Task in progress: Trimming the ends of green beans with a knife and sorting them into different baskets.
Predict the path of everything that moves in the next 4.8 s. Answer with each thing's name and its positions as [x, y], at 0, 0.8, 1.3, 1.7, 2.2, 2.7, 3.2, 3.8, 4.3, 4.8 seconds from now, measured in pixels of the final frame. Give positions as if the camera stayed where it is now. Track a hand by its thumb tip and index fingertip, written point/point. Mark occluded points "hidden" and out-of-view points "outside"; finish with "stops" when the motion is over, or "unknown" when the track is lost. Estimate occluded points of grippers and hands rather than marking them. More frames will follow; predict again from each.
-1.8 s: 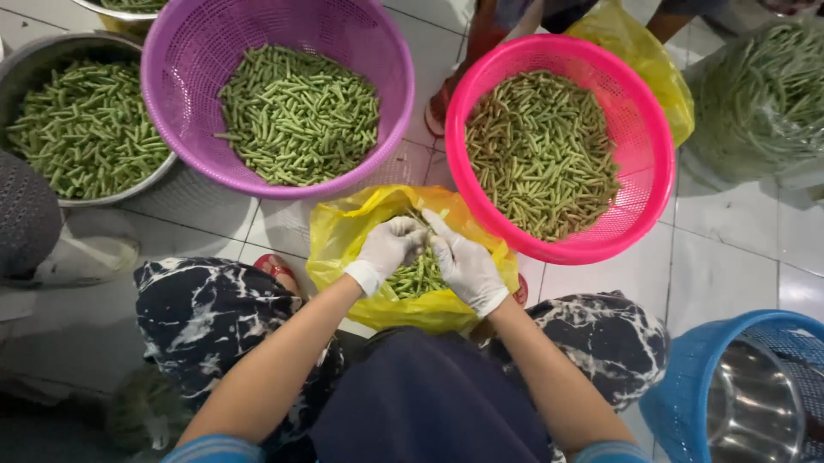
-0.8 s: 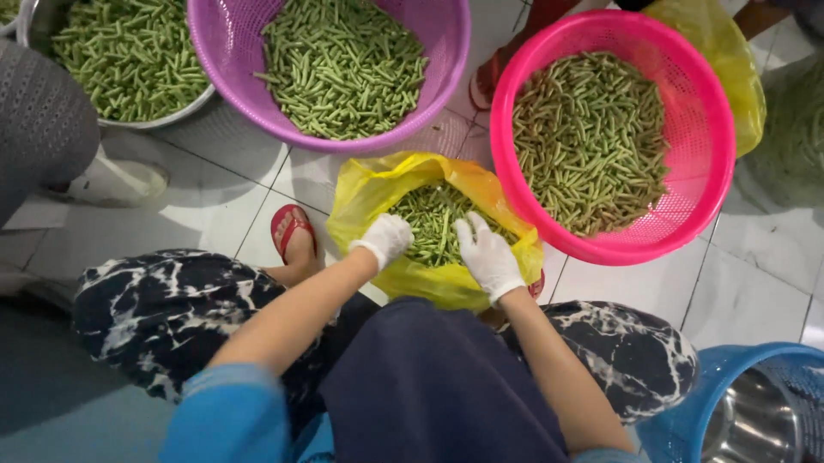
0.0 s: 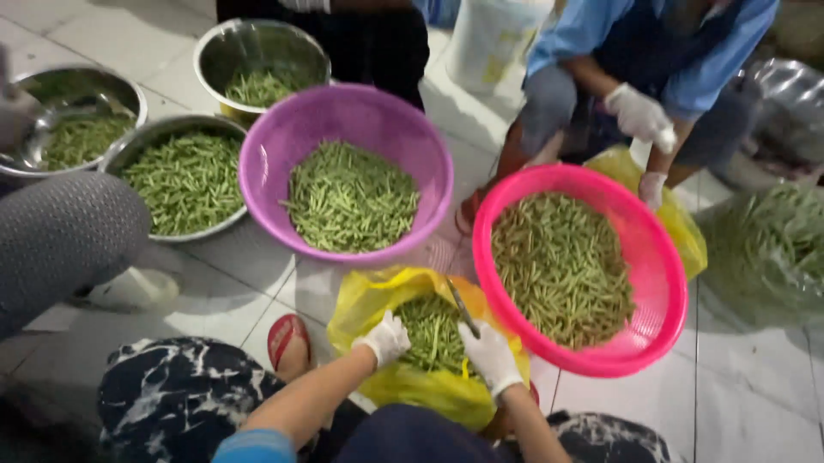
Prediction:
knife with pink handle: [467, 318] [498, 305] [487, 315] [484, 307] outside outside [461, 308] [459, 328] [488, 340] [491, 314]
green bean: hidden hidden [451, 325] [455, 311] [455, 320] [451, 322] [448, 315] [441, 323] [369, 241] hidden
left hand: [395, 342]/[402, 339] [404, 378]/[409, 350] [461, 328]/[455, 322] [450, 317]/[453, 308] [461, 329]/[448, 318] [453, 328]/[446, 320] [446, 327]/[447, 318] [442, 330]/[444, 320] [367, 247]/[373, 241] [451, 331]/[453, 331]
right hand: [461, 325]/[460, 338] [481, 318]/[487, 328] [468, 315]/[468, 328] [498, 298]/[467, 320] outside outside [461, 308]/[453, 287] [473, 303]/[451, 345] [498, 318]/[476, 334] [474, 310]/[477, 310]

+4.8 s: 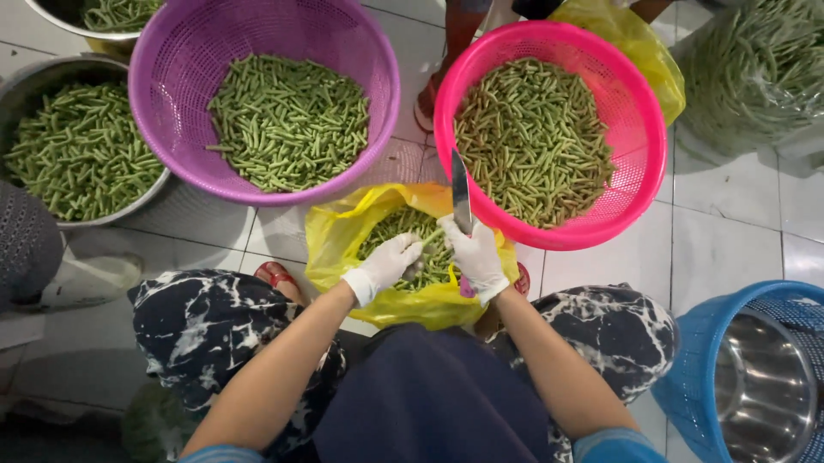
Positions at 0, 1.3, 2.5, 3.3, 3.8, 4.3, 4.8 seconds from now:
knife with pink handle: [463, 221] [455, 226] [417, 225] [445, 223] [434, 227] [417, 222] [480, 179]
green bean: [431, 238] [427, 223] [409, 219] hidden hidden hidden hidden
green bean: hidden hidden hidden [418, 225] [396, 205] [408, 223] hidden
left hand: [427, 246]/[430, 245] [427, 227]/[429, 226] [410, 221]/[411, 225] [407, 237]/[399, 211] [389, 218]/[398, 226] [403, 232]/[409, 234] [404, 249]/[409, 247]
right hand: [445, 221]/[448, 221] [426, 232]/[436, 233] [417, 231]/[413, 223] [410, 229]/[422, 221] [433, 244]/[439, 217] [418, 237]/[408, 198] [468, 202]/[472, 183]

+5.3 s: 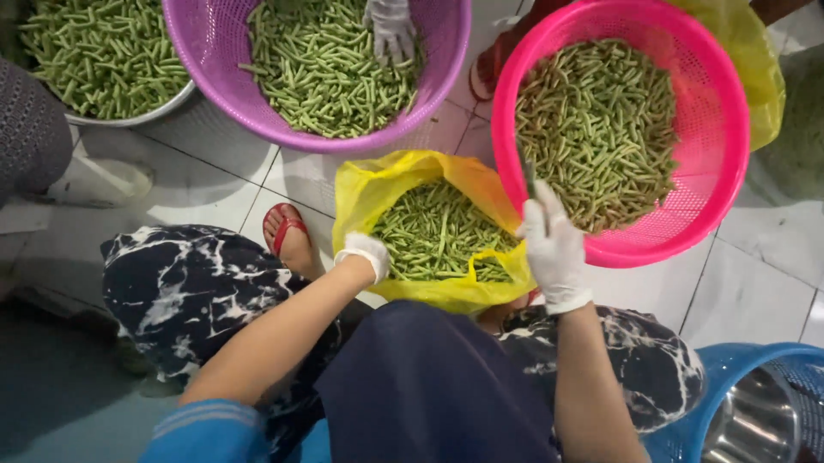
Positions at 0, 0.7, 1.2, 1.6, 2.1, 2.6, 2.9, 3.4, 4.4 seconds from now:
knife with pink handle: [532, 190] [515, 230] [513, 217] [500, 215] [477, 204] [481, 238] [495, 244] [480, 222] [520, 210]
green bean: hidden hidden [460, 231] [468, 220] [465, 210] [465, 228] [388, 169] hidden hidden
left hand: [388, 266]/[382, 257] [407, 237]/[407, 243] [440, 259]/[440, 230] [469, 223]/[466, 218] [457, 217]/[456, 205] [462, 231]/[460, 230] [382, 142]/[377, 147] [448, 231]/[443, 196] [458, 230]/[448, 189]
right hand: [527, 205]/[534, 183] [488, 230]/[498, 222] [487, 224]/[490, 213] [478, 222]/[477, 209] [493, 227]/[483, 192] [495, 212]/[466, 229] [507, 218]/[480, 235] [453, 222]/[461, 218] [476, 198]/[494, 186]

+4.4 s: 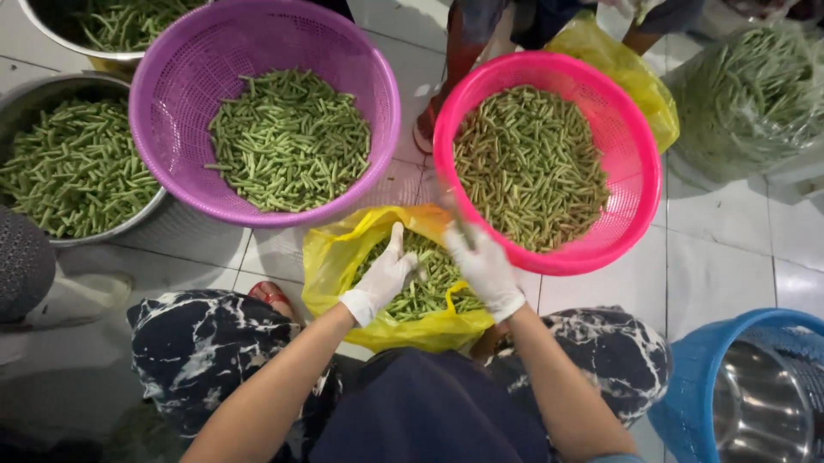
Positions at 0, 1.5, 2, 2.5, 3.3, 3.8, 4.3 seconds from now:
knife with pink handle: [465, 231] [456, 247] [473, 279] [482, 289] [478, 282] [457, 276] [444, 250]
left hand: [418, 261]/[404, 227] [371, 310]/[363, 299] [371, 288]/[362, 277] [370, 276]/[369, 266] [382, 291]/[371, 274] [385, 294]/[365, 255] [404, 247]/[406, 244]
right hand: [423, 228]/[441, 217] [445, 249]/[453, 231] [462, 284]/[471, 265] [469, 284]/[477, 269] [466, 280]/[474, 269] [436, 288]/[448, 273] [428, 266]/[427, 260]

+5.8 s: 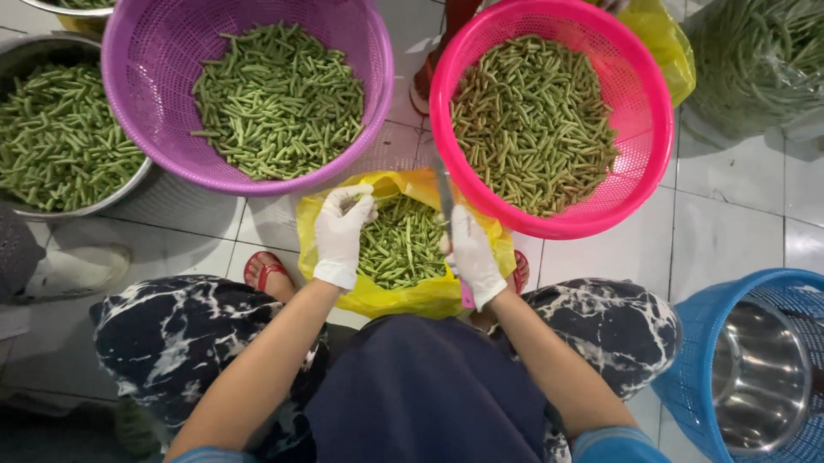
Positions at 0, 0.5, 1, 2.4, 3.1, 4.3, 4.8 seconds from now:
knife with pink handle: [451, 225] [430, 229] [506, 174] [428, 221] [431, 225] [433, 244] [423, 229]
green bean: [376, 201] [419, 234] hidden hidden hidden hidden hidden
green bean: hidden hidden hidden hidden hidden [363, 203] [386, 216]
left hand: [368, 198]/[365, 189] [415, 230]/[411, 222] [396, 253]/[390, 222] [379, 270]/[390, 257] [397, 260]/[395, 233] [375, 204]/[378, 200] [378, 213]/[386, 203]
right hand: [456, 207]/[441, 228] [442, 210]/[421, 233] [466, 171]/[496, 178] [406, 235]/[416, 230] [409, 227]/[416, 237] [436, 215]/[421, 243] [434, 204]/[411, 247]

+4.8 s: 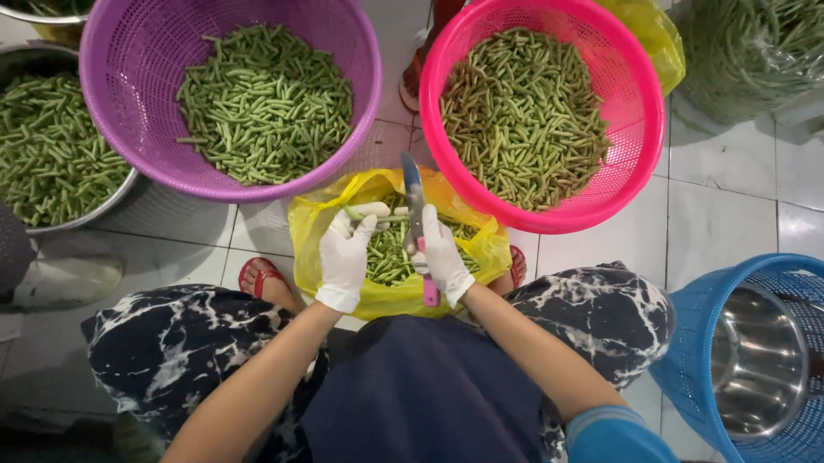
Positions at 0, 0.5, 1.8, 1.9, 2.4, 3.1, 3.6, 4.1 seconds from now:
knife with pink handle: [420, 229] [426, 223] [463, 188] [452, 198] [498, 158] [426, 228] [495, 163] [454, 221]
left hand: [373, 214]/[381, 204] [373, 215]/[377, 210] [409, 232]/[416, 233] [408, 232]/[417, 234] [407, 236]/[416, 223] [410, 235]/[412, 238] [417, 250]/[393, 210] [360, 292]/[360, 288]
right hand: [429, 203]/[408, 248] [436, 186]/[407, 238] [462, 191]/[460, 178] [445, 205]/[435, 171] [490, 168]/[527, 138] [415, 235]/[413, 226] [456, 168]/[474, 189] [443, 232]/[446, 208]

